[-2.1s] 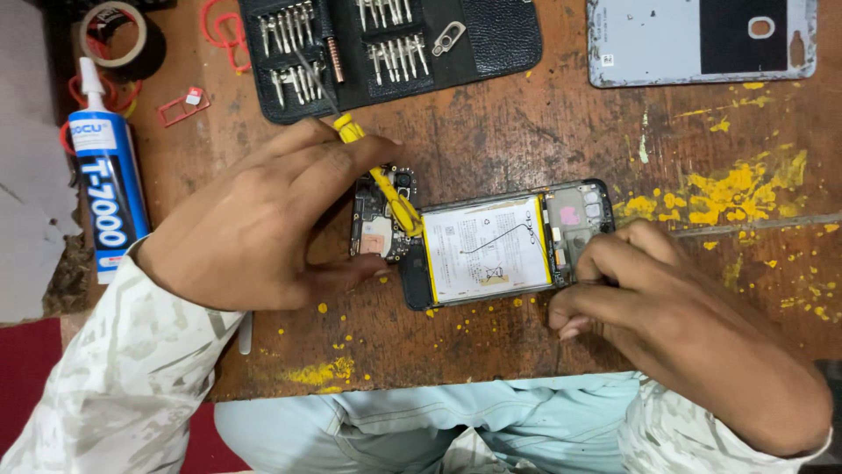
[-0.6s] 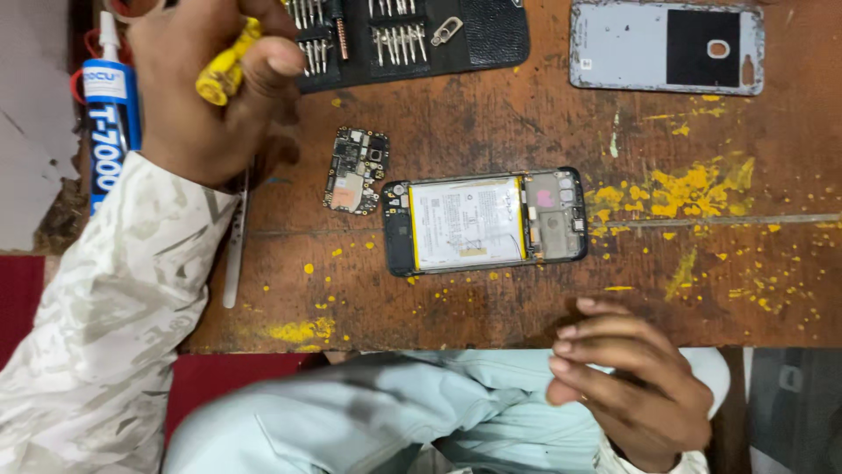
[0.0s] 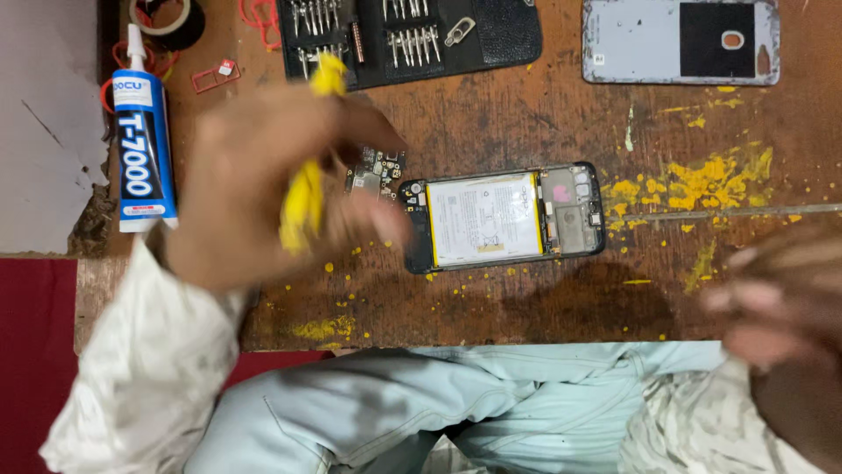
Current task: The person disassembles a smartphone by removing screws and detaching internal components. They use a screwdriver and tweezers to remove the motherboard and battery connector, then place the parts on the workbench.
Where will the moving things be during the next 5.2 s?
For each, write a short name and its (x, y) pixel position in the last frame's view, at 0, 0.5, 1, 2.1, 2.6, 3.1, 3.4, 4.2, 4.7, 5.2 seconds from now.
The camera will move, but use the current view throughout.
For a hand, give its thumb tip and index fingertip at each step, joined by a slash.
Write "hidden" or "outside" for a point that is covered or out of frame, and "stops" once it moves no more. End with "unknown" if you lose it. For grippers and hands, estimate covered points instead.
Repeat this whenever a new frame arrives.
yellow screwdriver: (316, 138) (396, 166) (369, 165) (378, 176) (380, 177) (376, 183) (368, 254) (253, 382) (243, 367) (392, 166)
metal tweezers: (238, 193) (238, 193) (238, 193) (238, 193) (238, 193) (238, 193) (238, 193) (238, 193) (281, 227) (262, 236)
opened smartphone with battery: (501, 217) (501, 217) (501, 217) (501, 217) (501, 217) (500, 215) (512, 206) (533, 209) (525, 227) (558, 214)
thin black antenna cable: (494, 220) (488, 235) (494, 239) hidden hidden hidden hidden hidden hidden hidden
left hand: (430, 240)/(393, 139) (390, 250)/(439, 209) (375, 229)/(395, 207) (375, 247)/(392, 207) (363, 241)/(400, 201) (365, 241)/(401, 206) (361, 305)/(379, 257) (247, 364)/(252, 317) (234, 403)/(263, 325) (433, 220)/(442, 174)
right hand: (713, 341)/(730, 282) (556, 207)/(570, 186) (549, 216)/(551, 195) (468, 316)/(445, 263) (455, 320)/(439, 263) (451, 307)/(433, 264) (466, 294)/(447, 255) (500, 300)/(480, 260) (481, 312)/(466, 275) (529, 300)/(521, 283)

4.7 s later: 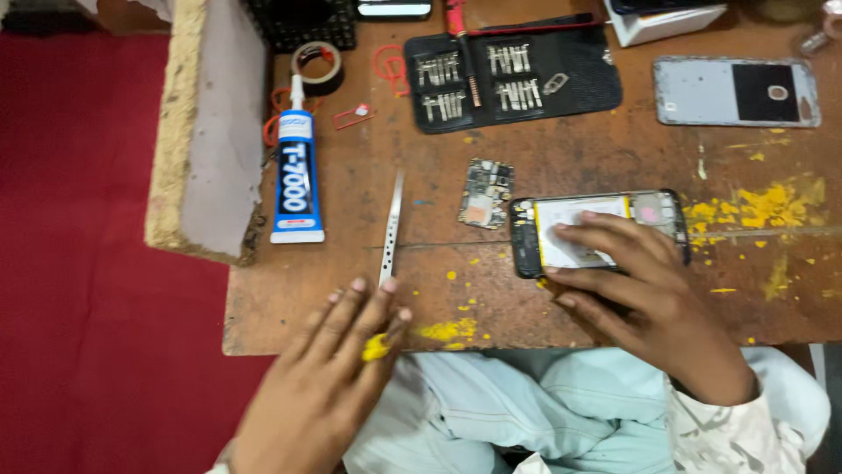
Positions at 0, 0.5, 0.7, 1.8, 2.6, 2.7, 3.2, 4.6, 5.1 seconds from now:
yellow screwdriver: (380, 345) (515, 178) (509, 178) (525, 279) (519, 284) (519, 285) (518, 267) (513, 251) (514, 257)
metal tweezers: (391, 234) (354, 247) stops
opened smartphone with battery: (599, 234) (625, 223) (627, 217) (626, 213) (624, 214) (624, 213) (626, 216) (625, 219) (629, 223)
left hand: (372, 375)/(396, 309) (547, 219)/(557, 184) (537, 202)/(541, 166) (546, 291)/(552, 266) (535, 292)/(547, 270) (538, 291)/(546, 271) (537, 276)/(550, 254) (532, 262)/(539, 240) (533, 267)/(540, 245)
right hand: (569, 305)/(556, 271) (606, 296)/(599, 281) (602, 292)/(605, 278) (598, 288)/(596, 262) (599, 290)/(595, 263) (597, 288)/(594, 260) (598, 291)/(591, 264) (599, 293)/(591, 267) (597, 295)/(599, 274)

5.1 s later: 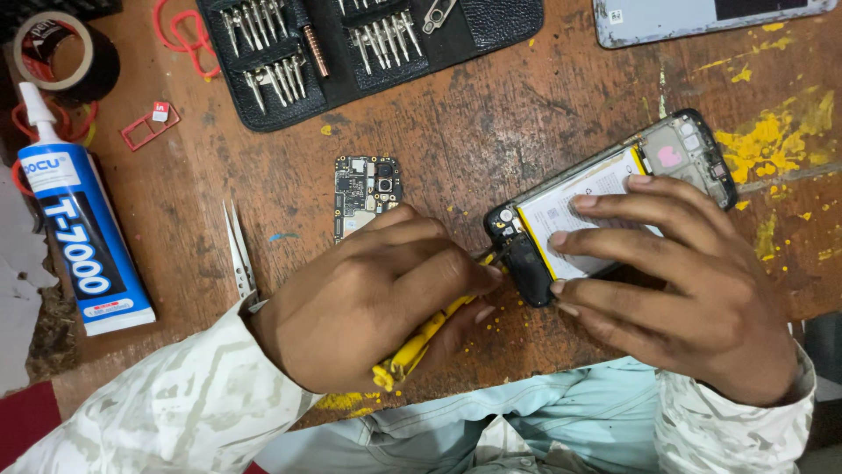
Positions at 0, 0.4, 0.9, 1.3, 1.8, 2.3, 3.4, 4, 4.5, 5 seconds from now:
left hand: (480, 317)/(487, 289) (483, 310)/(484, 283) (487, 312)/(487, 283) (484, 317)/(485, 285) (481, 318)/(485, 287) (483, 317)/(482, 292) (474, 326)/(489, 293) (469, 335)/(501, 298) (475, 321)/(495, 296) (481, 324)/(487, 299)
right hand: (570, 310)/(572, 287) (554, 329)/(563, 256) (554, 334)/(554, 250) (556, 330)/(549, 247) (564, 299)/(566, 255) (564, 283)/(564, 242) (570, 272)/(568, 240) stops

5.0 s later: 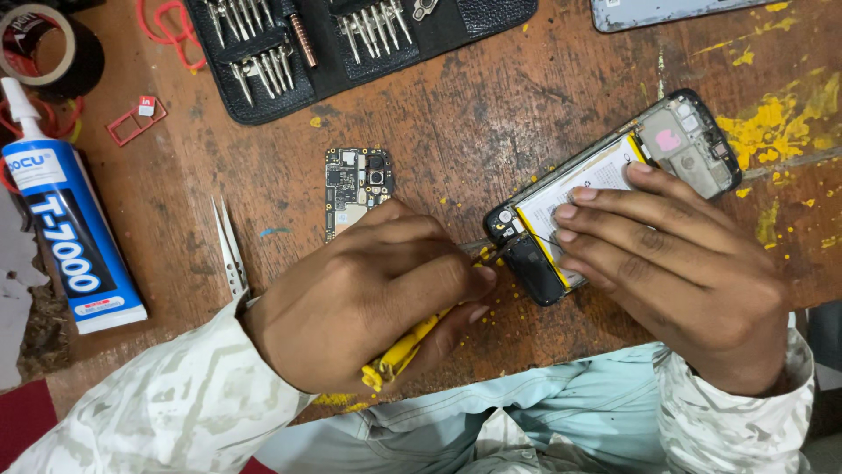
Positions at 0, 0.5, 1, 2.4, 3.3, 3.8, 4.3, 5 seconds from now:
yellow screwdriver: (442, 312) (444, 314) (406, 257) (137, 220) stops
metal tweezers: (234, 270) (234, 270) (234, 270) (257, 302) (421, 324) (428, 320) stops
left hand: (473, 317)/(478, 292) (466, 321)/(483, 293) (381, 313)/(408, 260) (214, 298)/(230, 269) (477, 305)/(460, 279) (480, 300)/(475, 274) (483, 302)/(468, 280) (481, 300)/(471, 282)
right hand: (561, 260)/(564, 227) (561, 260)/(567, 228) (574, 259)/(568, 228) (576, 231)/(585, 222) (568, 254)/(579, 238) (568, 260)/(579, 244) stops

